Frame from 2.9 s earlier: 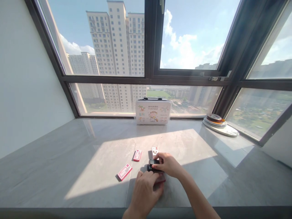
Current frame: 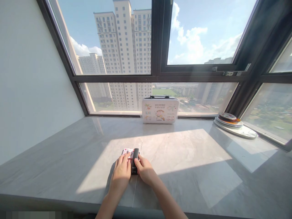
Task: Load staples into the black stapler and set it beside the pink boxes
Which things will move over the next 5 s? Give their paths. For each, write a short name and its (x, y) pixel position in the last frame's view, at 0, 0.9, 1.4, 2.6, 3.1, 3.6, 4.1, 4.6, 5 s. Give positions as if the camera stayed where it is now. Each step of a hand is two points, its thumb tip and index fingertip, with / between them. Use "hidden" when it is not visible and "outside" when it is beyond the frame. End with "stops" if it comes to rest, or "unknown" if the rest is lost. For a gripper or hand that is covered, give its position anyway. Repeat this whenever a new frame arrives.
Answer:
left hand: (128, 160)/(130, 153) (128, 159)/(130, 154) (128, 160)/(130, 153) (167, 179)/(167, 164) stops
right hand: (135, 158)/(132, 157) (135, 158)/(132, 160) (135, 159)/(133, 160) (170, 169)/(168, 158) unknown

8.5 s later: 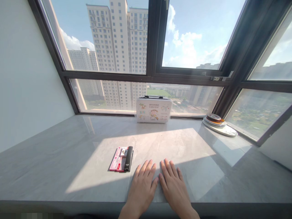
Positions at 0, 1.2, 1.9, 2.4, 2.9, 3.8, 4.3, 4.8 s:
black stapler: (129, 159) (129, 159) (129, 159) (129, 159) (137, 158) (160, 152) stops
pink staple box: (121, 164) (121, 164) (121, 164) (121, 164) (121, 164) (121, 164) (137, 174) (159, 168)
left hand: (156, 179)/(158, 165) (156, 185)/(157, 169) (153, 189)/(156, 173) (152, 201)/(155, 183) (145, 198)/(152, 192) (149, 168)/(148, 156) (137, 183)/(144, 171) (148, 173)/(150, 160)
right hand: (161, 176)/(161, 163) (162, 183)/(162, 168) (162, 192)/(162, 174) (155, 186)/(156, 174) (135, 154)/(135, 147) (178, 146)/(170, 145) (162, 169)/(160, 172) (164, 163)/(166, 168)

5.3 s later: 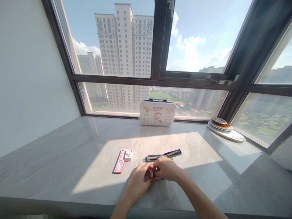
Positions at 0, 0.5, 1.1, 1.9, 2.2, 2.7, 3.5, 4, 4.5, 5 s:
pink staple box: (154, 174) (157, 174) (165, 175) (169, 176) stops
left hand: (152, 179)/(155, 166) (152, 178)/(154, 163) (157, 180)/(158, 174) (164, 182)/(164, 174) (164, 183)/(163, 175) (165, 187)/(164, 176) (165, 186)/(161, 174) (166, 188)/(161, 176) (166, 188)/(161, 177) (169, 190)/(162, 177)
right hand: (156, 174)/(156, 174) (173, 169)/(172, 172) (167, 167)/(167, 169) (173, 164)/(173, 167) (174, 164)/(174, 167) (173, 165)/(173, 167) stops

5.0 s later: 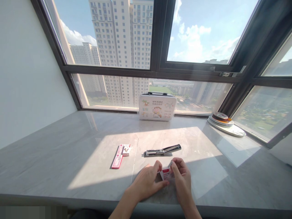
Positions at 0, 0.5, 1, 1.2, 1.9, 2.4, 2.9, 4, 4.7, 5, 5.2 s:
silver strip of staples: (170, 164) (169, 164) (168, 165) (168, 164) (166, 164) (164, 164) (162, 164) (153, 159) (150, 151) (150, 152) hidden
left hand: (168, 186)/(162, 173) (172, 188)/(164, 170) (174, 185)/(170, 168) (173, 180)/(169, 168) (159, 178)/(159, 172) (156, 170)/(158, 171) (156, 171)/(160, 168) (152, 162)/(154, 165) (150, 153)/(150, 151) (149, 153)/(150, 151) (151, 156)/(150, 152)
right hand: (173, 162)/(173, 163) (171, 163)/(171, 164) (171, 162)/(170, 164) (170, 162)/(170, 164) (169, 162)/(168, 164) (166, 162)/(166, 164) (164, 162)/(164, 164) (157, 161)/(154, 162) (154, 151)/(152, 151) (154, 153)/(152, 151) (156, 154)/(155, 152)

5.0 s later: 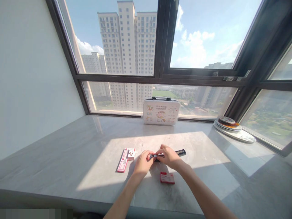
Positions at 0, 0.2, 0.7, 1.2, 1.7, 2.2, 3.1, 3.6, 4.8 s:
black stapler: (167, 156) (167, 156) (168, 157) (160, 158) (173, 163) (168, 169) stops
pink staple box: (167, 178) (167, 178) (167, 178) (167, 178) (170, 180) (158, 174) (159, 175) hidden hidden
pink staple box: (122, 165) (122, 165) (122, 165) (122, 165) (122, 165) (122, 165) (136, 174) (160, 172) hidden
pink staple box: (125, 153) (125, 153) (125, 153) (125, 153) (125, 153) (125, 153) (125, 153) (125, 153) (160, 170)
left hand: (154, 158)/(155, 156) (155, 161)/(155, 156) (157, 162)/(156, 156) (158, 164)/(155, 159) (162, 182)/(177, 181) (156, 184)/(159, 162) (136, 181)/(136, 175) (163, 180)/(161, 164) (164, 181)/(162, 162)
right hand: (159, 157)/(156, 155) (161, 158)/(159, 157) (181, 159)/(181, 158) (162, 160)/(163, 157) (171, 161)/(174, 159) (170, 168)/(167, 165) (170, 169)/(169, 165) (169, 170)/(168, 169) (169, 170)/(166, 167)

